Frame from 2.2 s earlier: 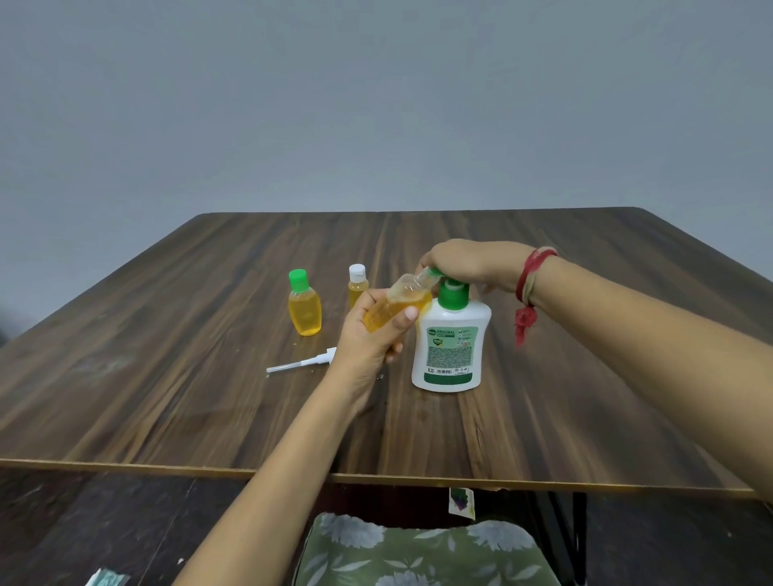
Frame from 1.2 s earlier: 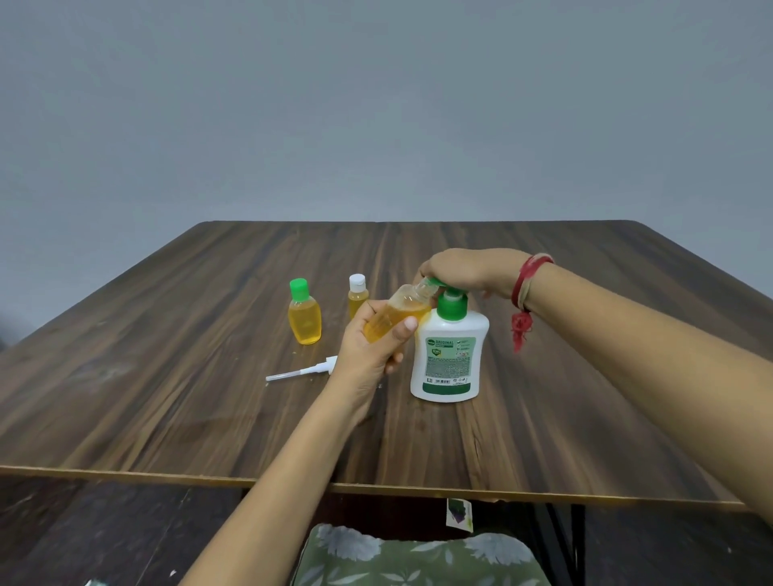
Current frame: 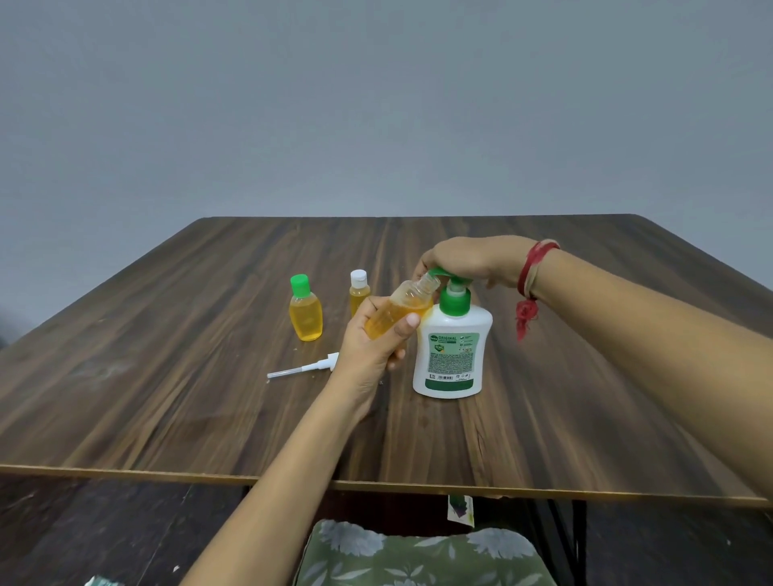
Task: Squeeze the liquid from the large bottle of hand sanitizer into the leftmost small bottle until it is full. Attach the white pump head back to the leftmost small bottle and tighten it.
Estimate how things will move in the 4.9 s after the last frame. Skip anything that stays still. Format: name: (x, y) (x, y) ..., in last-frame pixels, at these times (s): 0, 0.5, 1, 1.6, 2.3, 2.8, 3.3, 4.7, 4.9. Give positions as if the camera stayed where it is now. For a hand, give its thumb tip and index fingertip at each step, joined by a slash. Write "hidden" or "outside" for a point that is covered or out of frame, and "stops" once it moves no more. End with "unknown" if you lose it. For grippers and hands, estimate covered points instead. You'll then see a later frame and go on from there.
small clear pump bottle of amber liquid: (397, 311) (396, 310) (399, 307) (399, 307) (402, 306) (324, 315) (270, 341) (362, 333) (378, 327)
white pump head with dip tube: (329, 361) (329, 361) (329, 361) (329, 361) (329, 361) (329, 361) (329, 361) (408, 202) (427, 202)
left hand: (420, 318)/(406, 309) (418, 318)/(405, 308) (420, 317)/(409, 305) (421, 315)/(409, 305) (423, 307)/(412, 295) (318, 326)/(339, 297) (253, 345)/(291, 318) (357, 337)/(374, 321) (373, 328)/(385, 310)
right hand: (431, 271)/(422, 286) (436, 272)/(426, 283) (432, 268)/(423, 281) (430, 271)/(421, 286) (432, 258)/(425, 278) (486, 121)/(467, 146) (337, 351)/(339, 328) (456, 166)/(449, 167) (471, 170)/(463, 170)

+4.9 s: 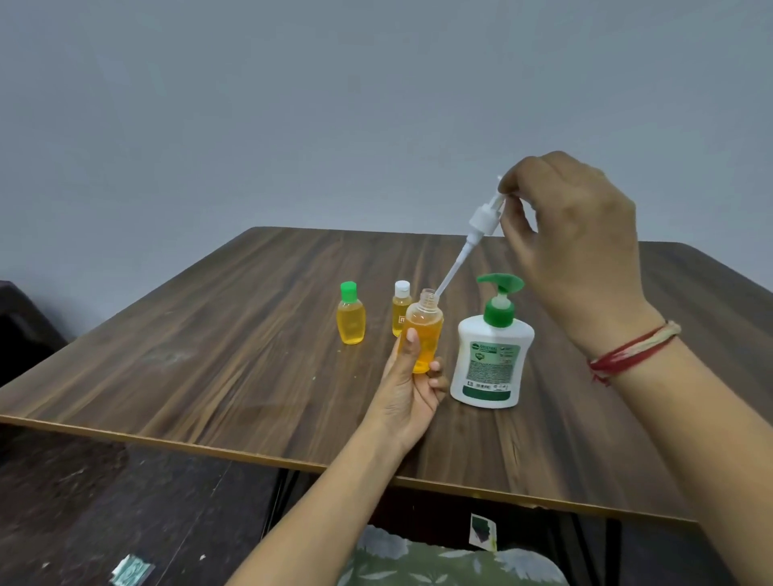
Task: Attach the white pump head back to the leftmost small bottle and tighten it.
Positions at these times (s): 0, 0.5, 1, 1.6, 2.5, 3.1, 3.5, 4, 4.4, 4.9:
small clear pump bottle of amber liquid: (423, 332) (438, 329) (441, 325) (438, 318) (437, 315) stops
white pump head with dip tube: (484, 219) (469, 238) (445, 253) (444, 257) (440, 255) (438, 250) (445, 251) (440, 252) stops
left hand: (422, 331)/(427, 318) (440, 330)/(446, 316) (463, 339)/(465, 318) (457, 335)/(455, 315) (458, 329)/(455, 312) (460, 328)/(454, 311) (460, 325)/(454, 310) (457, 328)/(455, 312) (457, 326)/(455, 313) (456, 321)/(453, 313)
right hand: (522, 192)/(515, 193) (498, 216)/(486, 214) (458, 228)/(442, 229) (441, 276)/(424, 222) (437, 267)/(453, 166) (430, 273)/(457, 175) (441, 271)/(462, 184) (428, 283)/(451, 194) (428, 282)/(431, 209) (429, 277)/(453, 185)

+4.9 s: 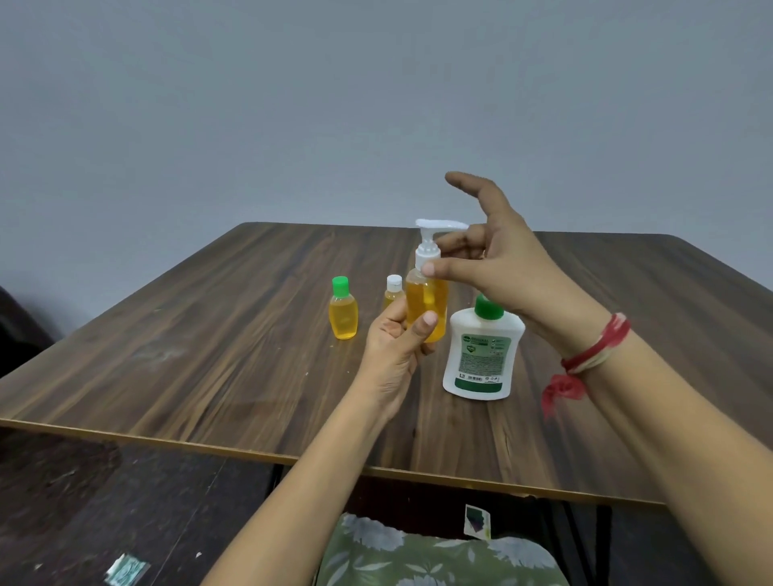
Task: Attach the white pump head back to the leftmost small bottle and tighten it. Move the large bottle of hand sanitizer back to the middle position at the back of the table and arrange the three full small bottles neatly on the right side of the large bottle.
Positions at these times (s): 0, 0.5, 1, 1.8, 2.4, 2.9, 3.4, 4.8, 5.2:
large white sanitizer bottle with green pump: (483, 348) (483, 348) (483, 348) (483, 348) (487, 345) (490, 343) (504, 326) (447, 212) (449, 126)
small clear pump bottle of amber liquid: (426, 304) (426, 307) (423, 311) (414, 343) (415, 349) (410, 358) (411, 360) stops
white pump head with dip tube: (428, 245) (427, 248) (420, 249) (404, 301) (408, 309) (409, 318) (411, 323) stops
left hand: (448, 313)/(445, 306) (444, 321)/(452, 305) (442, 320)/(448, 303) (435, 351)/(421, 331) (433, 348)/(415, 329) (432, 361)/(412, 345) (428, 381)/(408, 351) (421, 225)/(419, 211) (452, 178)/(433, 138)
right hand: (422, 269)/(444, 176) (425, 263)/(414, 186) (413, 273)/(412, 219) (475, 263)/(512, 202) (486, 359)/(504, 300) (474, 360)/(488, 320) (489, 341)/(504, 304) (439, 231)/(445, 209) (434, 158)/(455, 142)

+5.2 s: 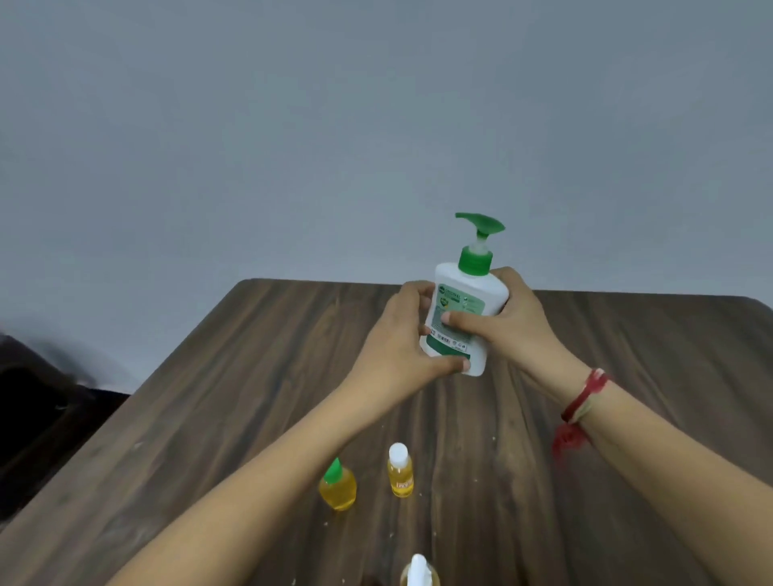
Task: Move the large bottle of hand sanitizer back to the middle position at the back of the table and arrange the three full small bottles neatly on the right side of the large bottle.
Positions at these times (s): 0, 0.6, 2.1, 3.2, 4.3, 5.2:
large white sanitizer bottle with green pump: (464, 308) (452, 250) (402, 277) (407, 268) stops
small clear pump bottle of amber liquid: (419, 576) (419, 576) (419, 576) (419, 576) (419, 576) (459, 347)
white pump head with dip tube: (419, 570) (419, 570) (419, 570) (419, 570) (419, 570) (468, 324)
left hand: (469, 363)/(443, 293) (466, 283)/(448, 229) (392, 288)/(395, 271) (389, 290)/(384, 272) (384, 448)/(395, 416) (418, 316)/(422, 299)
right hand: (446, 317)/(474, 286) (424, 271)/(441, 235) (406, 286)/(411, 273) (418, 295)/(427, 277) outside/(415, 544) (459, 362)/(456, 333)

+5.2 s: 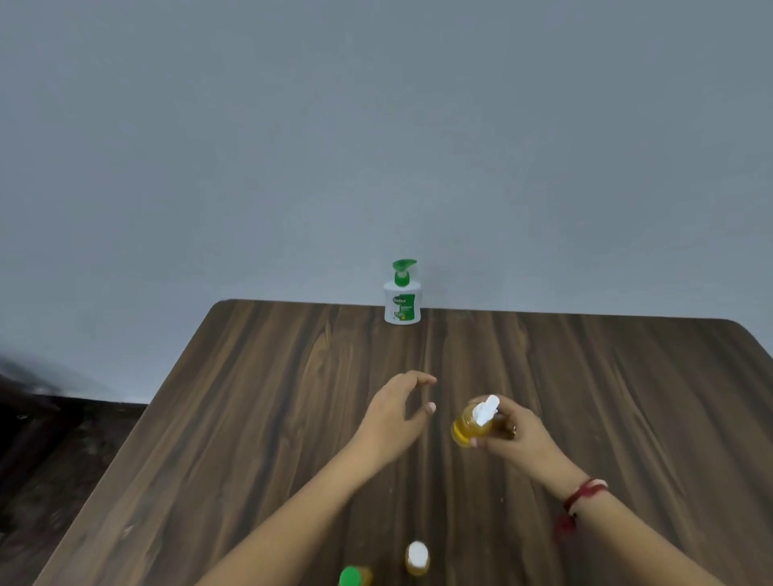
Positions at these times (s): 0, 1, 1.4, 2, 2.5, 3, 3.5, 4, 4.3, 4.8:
small clear pump bottle of amber liquid: (472, 424) (435, 313) stops
white pump head with dip tube: (486, 411) (436, 295) stops
small bottle with green cap: (355, 578) (355, 578) (355, 578) (355, 578) (355, 578) (354, 577) (400, 482) (454, 334) (461, 312) (464, 309)
small bottle with white cap: (417, 559) (417, 559) (417, 559) (417, 559) (417, 559) (417, 560) (451, 487) (497, 329) (488, 310) (482, 308)
left hand: (431, 401)/(434, 377) (418, 380)/(419, 364) (415, 364)/(416, 348) (412, 470)/(413, 443) (371, 583)/(371, 544) outside/(355, 563) (413, 496)/(404, 469) (466, 335)/(460, 325) (467, 315)/(469, 306) (469, 311)/(466, 300)
right hand: (475, 448)/(470, 413) (432, 317)/(437, 300) (434, 317)/(448, 294) (442, 482)/(437, 449) outside/(423, 557) outside/(415, 541) (443, 506)/(452, 486) (489, 337)/(499, 323) (482, 315)/(489, 305) (476, 316)/(484, 301)

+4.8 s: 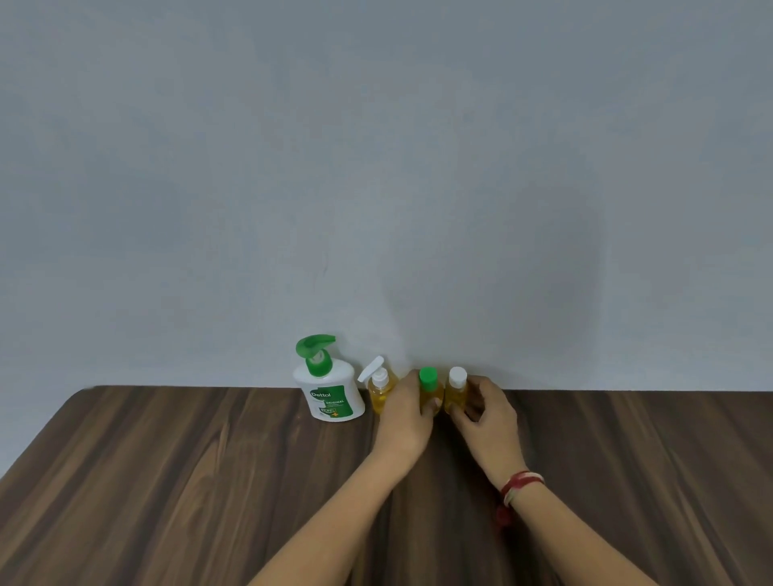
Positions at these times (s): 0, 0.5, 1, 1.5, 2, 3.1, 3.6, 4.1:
small bottle with green cap: (430, 389) (430, 387) (427, 392) (423, 388) (419, 389) (406, 394) stops
small bottle with white cap: (455, 390) (455, 388) (455, 390) (451, 386) (446, 389) (439, 408) (442, 393) (433, 395)
left hand: (435, 398)/(431, 379) (442, 409)/(416, 359) (419, 456)/(423, 442) (430, 394)/(413, 376) (424, 406)/(402, 369) (358, 541)/(358, 533) (327, 517)/(331, 518) (328, 523)/(331, 517)
right hand: (447, 404)/(457, 381) (452, 401)/(468, 373) (447, 417)/(456, 386) (447, 402)/(449, 382) (448, 410)/(459, 378) (402, 370)/(394, 354) (449, 384)/(432, 364) (438, 387)/(425, 358)

